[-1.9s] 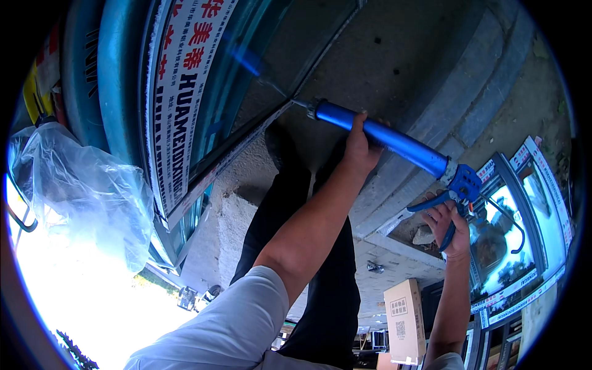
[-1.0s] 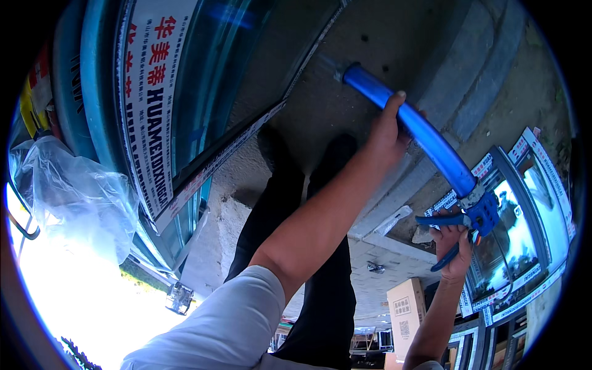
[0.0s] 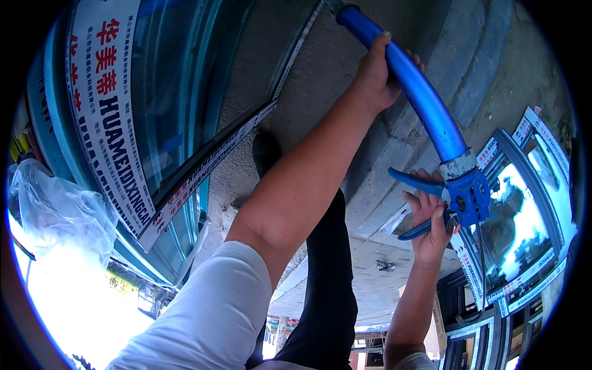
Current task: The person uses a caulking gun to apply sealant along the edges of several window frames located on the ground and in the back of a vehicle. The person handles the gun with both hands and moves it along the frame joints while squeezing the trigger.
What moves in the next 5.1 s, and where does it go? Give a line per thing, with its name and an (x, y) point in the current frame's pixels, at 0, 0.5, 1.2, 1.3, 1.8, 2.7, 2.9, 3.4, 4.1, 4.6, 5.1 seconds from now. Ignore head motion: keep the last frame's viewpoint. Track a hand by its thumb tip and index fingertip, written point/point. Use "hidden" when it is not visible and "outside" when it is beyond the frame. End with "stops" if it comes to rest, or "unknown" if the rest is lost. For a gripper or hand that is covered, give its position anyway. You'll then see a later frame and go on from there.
blue caulking gun: (422, 94) (419, 94) (418, 100) (420, 100) (413, 106) (392, 135) (390, 142) (376, 155) (366, 172) (365, 173) (380, 147)
left hand: (384, 35)/(406, 55) (382, 33)/(404, 53) (376, 31)/(398, 47) (376, 31)/(398, 47) (371, 39)/(390, 54) (353, 72)/(371, 87) (352, 80)/(370, 95) (340, 102)/(358, 115) (330, 120)/(348, 133) (325, 124)/(344, 134) (343, 114)/(351, 117)
right hand: (442, 208)/(436, 173) (438, 212)/(435, 174) (436, 213)/(423, 189) (436, 212)/(424, 189) (432, 217)/(422, 197) (410, 237)/(405, 218) (407, 239)/(403, 222) (400, 247)/(397, 231) (394, 253)/(391, 238) (403, 250)/(396, 234) (447, 213)/(421, 205)

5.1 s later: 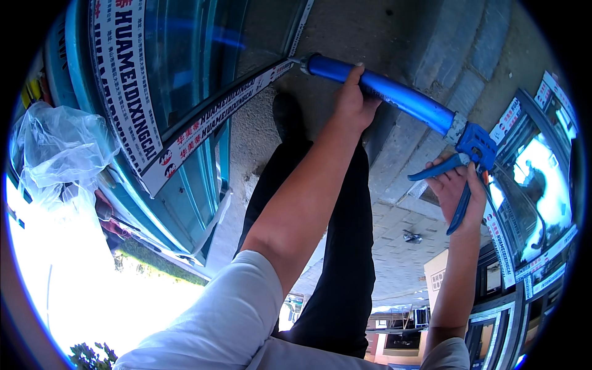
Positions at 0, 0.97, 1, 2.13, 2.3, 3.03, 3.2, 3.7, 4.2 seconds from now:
blue caulking gun: (400, 95) (405, 79) (405, 79) (418, 97) (423, 99) (447, 130) (453, 140) (474, 177) (468, 173)
left hand: (358, 66)/(368, 71) (365, 56)/(372, 59) (366, 56)/(373, 59) (367, 68)/(374, 75) (366, 70)/(375, 78) (370, 86)/(379, 99) (374, 93)/(378, 107) (386, 119)/(384, 136) (394, 122)/(381, 136)
right hand: (475, 165)/(447, 156) (494, 135)/(476, 139) (495, 134)/(477, 139) (522, 166)/(499, 177) (529, 174)/(505, 187) (564, 220)/(535, 240) unknown

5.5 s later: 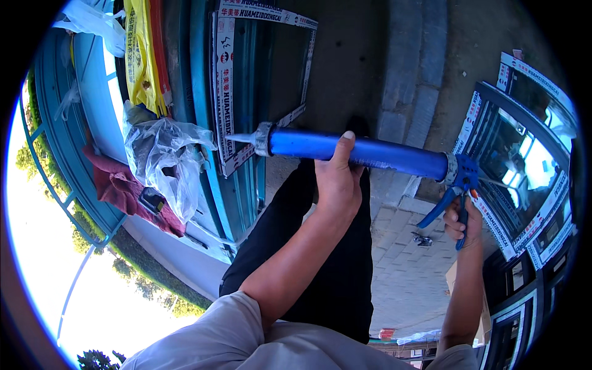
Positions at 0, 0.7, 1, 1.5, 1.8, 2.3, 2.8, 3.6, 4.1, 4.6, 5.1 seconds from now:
blue caulking gun: (379, 154) (367, 115) (352, 112) (348, 108) (347, 106) (347, 105) (348, 106) (349, 107) (349, 109) (346, 112) (342, 114)
left hand: (352, 133)/(343, 136) (368, 92)/(359, 92) (353, 88)/(345, 89) (349, 82)/(341, 84) (348, 80)/(341, 83) (348, 80)/(341, 82) (347, 78)/(342, 82) (348, 78)/(342, 81) (347, 80)/(340, 82) (344, 82)/(333, 83) (340, 84)/(330, 86)
right hand: (469, 194)/(444, 195) (388, 184)/(376, 168) (367, 170)/(356, 156) (362, 163)/(350, 148) (361, 160)/(350, 146) (361, 160)/(349, 146) (364, 160)/(349, 146) (364, 160)/(351, 155) (367, 166)/(354, 163) (367, 176)/(354, 174) (369, 188)/(355, 186)

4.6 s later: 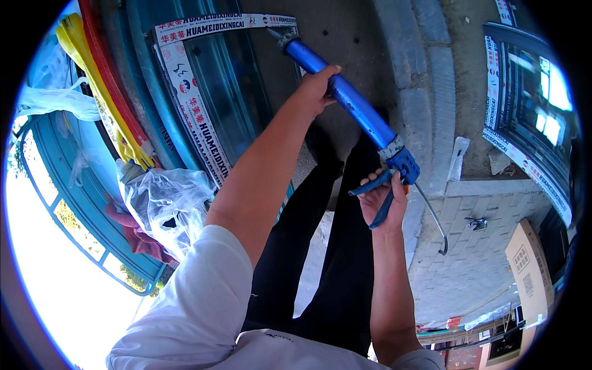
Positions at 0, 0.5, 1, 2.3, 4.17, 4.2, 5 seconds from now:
blue caulking gun: (352, 103) (347, 106) (341, 114) (361, 80) (373, 130) (373, 132) (373, 165)
left hand: (339, 69)/(329, 75) (332, 71)/(323, 78) (324, 76)/(309, 84) (330, 47)/(317, 53) (343, 116)/(321, 122) (343, 119)/(322, 124) (345, 158)/(329, 160)
right hand: (399, 173)/(383, 175) (405, 189)/(388, 190) (415, 204)/(393, 209) (467, 164)/(436, 155) (459, 160)/(442, 171) (459, 162)/(442, 173) (456, 181)/(439, 190)

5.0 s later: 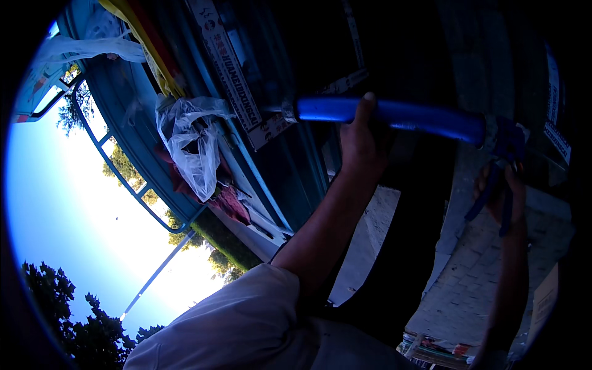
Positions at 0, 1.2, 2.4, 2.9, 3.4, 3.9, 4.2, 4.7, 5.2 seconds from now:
blue caulking gun: (407, 116) (426, 140) (439, 139) (475, 172) (496, 229) (484, 253) stops
white plastic wrap scrap: (519, 144) (519, 144) (519, 144) (509, 145) (520, 117) (513, 88) (514, 91) (508, 79) (496, 74)
left hand: (372, 99)/(363, 108) (364, 114)/(374, 121) (435, 93)/(422, 94) (487, 147)/(474, 141) (512, 224)/(505, 213) (498, 260)/(492, 245) (498, 256)/(492, 240) stops

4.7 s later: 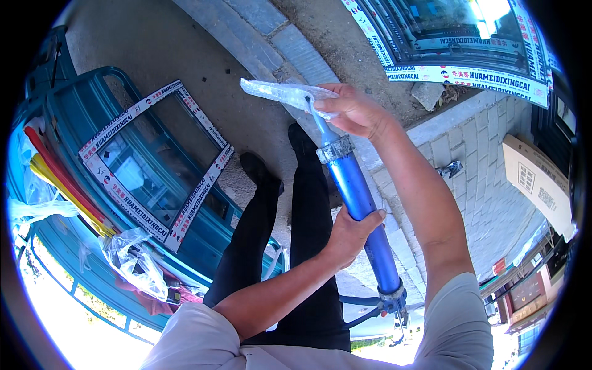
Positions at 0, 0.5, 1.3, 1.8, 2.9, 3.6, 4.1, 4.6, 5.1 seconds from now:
blue caulking gun: (366, 217) (369, 218) (361, 204) (364, 197) (366, 197) (366, 180) (384, 163) (377, 147) (364, 158)
white plastic wrap scrap: (289, 94) (285, 96) (406, 126) (407, 128) (393, 121) stops
left hand: (382, 213)/(373, 205) (382, 212)/(372, 207) (366, 189)/(362, 187) (364, 178)/(357, 176) (362, 178)/(355, 178) (368, 163)/(359, 160) (345, 180)/(328, 170) (238, 202)/(224, 190) (95, 179)/(86, 175)
right hand: (316, 105)/(303, 97) (308, 104)/(302, 92) (408, 134)/(414, 132) (407, 139)/(408, 147) (397, 141)/(397, 137) (362, 203)/(371, 191) (381, 180)/(388, 173) (373, 168)/(386, 161) (301, 179)/(303, 181)

